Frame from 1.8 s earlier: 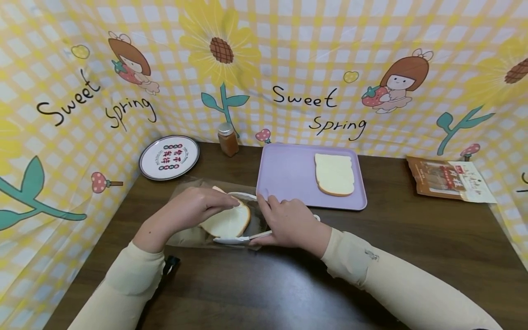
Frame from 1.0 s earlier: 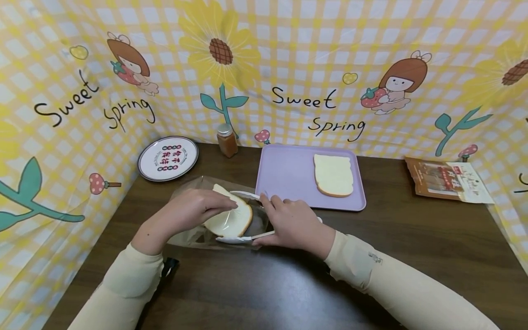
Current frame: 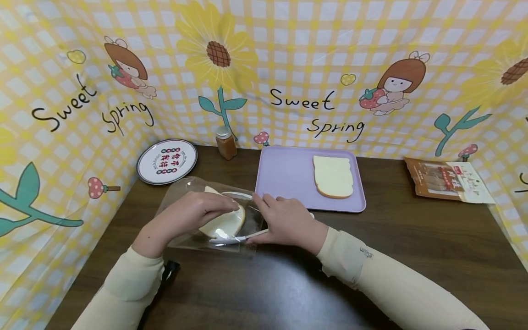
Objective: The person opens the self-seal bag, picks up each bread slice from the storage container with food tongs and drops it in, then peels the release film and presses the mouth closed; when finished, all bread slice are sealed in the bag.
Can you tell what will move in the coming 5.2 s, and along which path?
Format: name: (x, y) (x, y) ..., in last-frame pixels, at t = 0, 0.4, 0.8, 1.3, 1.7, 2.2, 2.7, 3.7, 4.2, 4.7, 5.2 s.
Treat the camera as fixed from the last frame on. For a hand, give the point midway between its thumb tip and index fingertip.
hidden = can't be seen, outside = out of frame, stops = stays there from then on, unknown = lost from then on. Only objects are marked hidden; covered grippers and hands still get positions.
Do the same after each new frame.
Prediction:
white food tongs: (257, 218) (255, 215) (255, 217) (254, 215) (266, 216) (301, 221) (335, 203) (348, 194) (343, 193) stops
left hand: (225, 211) (222, 208) (221, 206) (220, 204) (219, 201) (219, 202) stops
right hand: (242, 216) (243, 213) (243, 214) (245, 215) (253, 217) (286, 221) (323, 202) (339, 188) (334, 189) stops

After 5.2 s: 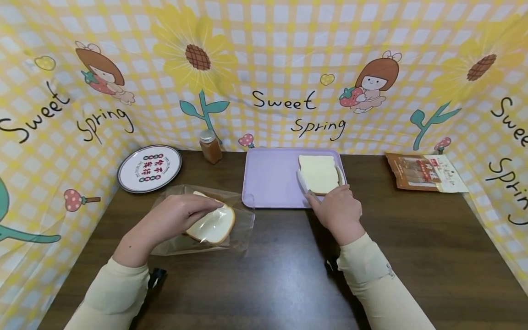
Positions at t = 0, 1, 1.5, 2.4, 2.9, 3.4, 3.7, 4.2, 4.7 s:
white food tongs: (326, 193) (329, 191) (331, 189) (333, 186) (328, 193) (325, 205) (321, 216) (318, 227) (309, 231)
white bread slice with brown crust: (318, 174) (317, 171) (316, 165) (308, 160) (294, 164) (285, 180) (280, 197) (277, 218) (271, 226)
right hand: (319, 190) (321, 187) (322, 184) (321, 182) (317, 188) (313, 202) (309, 214) (304, 225) (295, 229)

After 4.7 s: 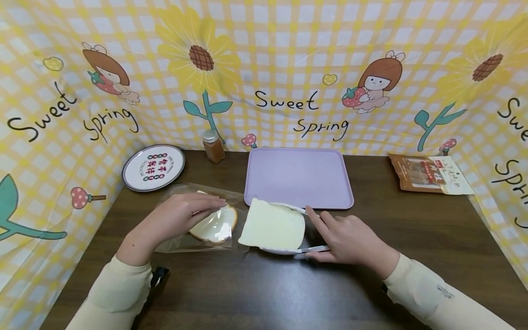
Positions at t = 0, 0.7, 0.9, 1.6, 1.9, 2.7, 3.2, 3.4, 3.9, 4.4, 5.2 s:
white food tongs: (310, 231) (299, 228) (294, 228) (281, 225) (277, 223) (270, 223) (264, 223) (262, 223) (256, 221) (249, 222) (241, 219)
white bread slice with brown crust: (272, 225) (262, 224) (259, 223) (245, 221) (241, 219) (235, 221) (229, 222) (226, 222) (222, 222) (217, 223) (212, 221)
right hand: (296, 229) (285, 227) (281, 227) (268, 225) (264, 223) (258, 222) (252, 221) (249, 221) (244, 220) (238, 221) (230, 217)

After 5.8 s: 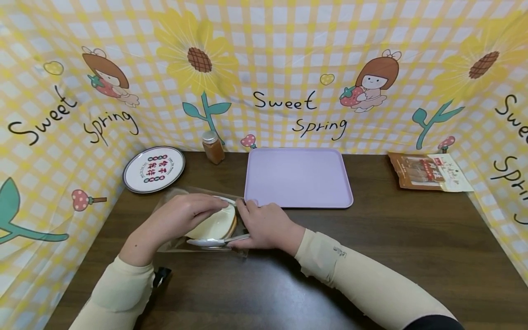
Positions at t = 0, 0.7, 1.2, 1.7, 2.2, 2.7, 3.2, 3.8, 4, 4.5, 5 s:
white food tongs: (238, 221) (242, 220) (244, 218) (251, 219) (263, 226) (282, 228) (311, 217) (351, 198) (369, 194) (389, 197) (392, 199)
right hand: (226, 221) (231, 220) (234, 219) (240, 220) (248, 225) (268, 227) (297, 216) (338, 195) (353, 190) (377, 192) (381, 201)

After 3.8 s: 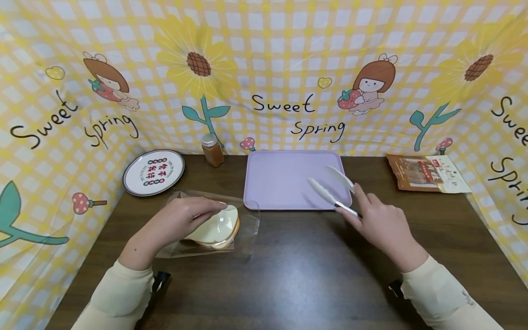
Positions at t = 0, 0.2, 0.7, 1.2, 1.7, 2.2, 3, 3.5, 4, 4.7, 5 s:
white food tongs: (349, 199) (367, 195) (387, 198) (390, 200) (391, 202) (392, 204) (389, 207) stops
right hand: (336, 196) (351, 192) (375, 193) (379, 202) (380, 207) (378, 208) (375, 206) (347, 197) (309, 191) (272, 185) (262, 189)

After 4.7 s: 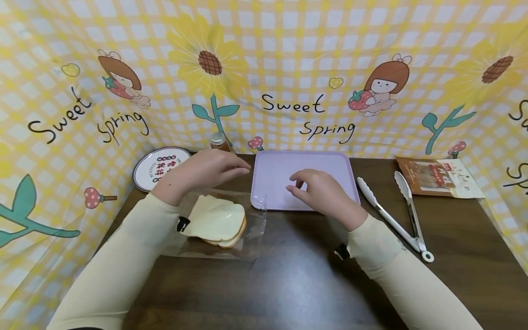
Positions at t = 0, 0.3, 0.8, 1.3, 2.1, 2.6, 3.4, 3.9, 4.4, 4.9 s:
left hand: (240, 173) (247, 178) (253, 193) stops
right hand: (280, 185) (270, 188) (261, 194) (259, 195) (258, 196) (257, 198) (260, 204) (261, 211) (262, 218) (268, 226)

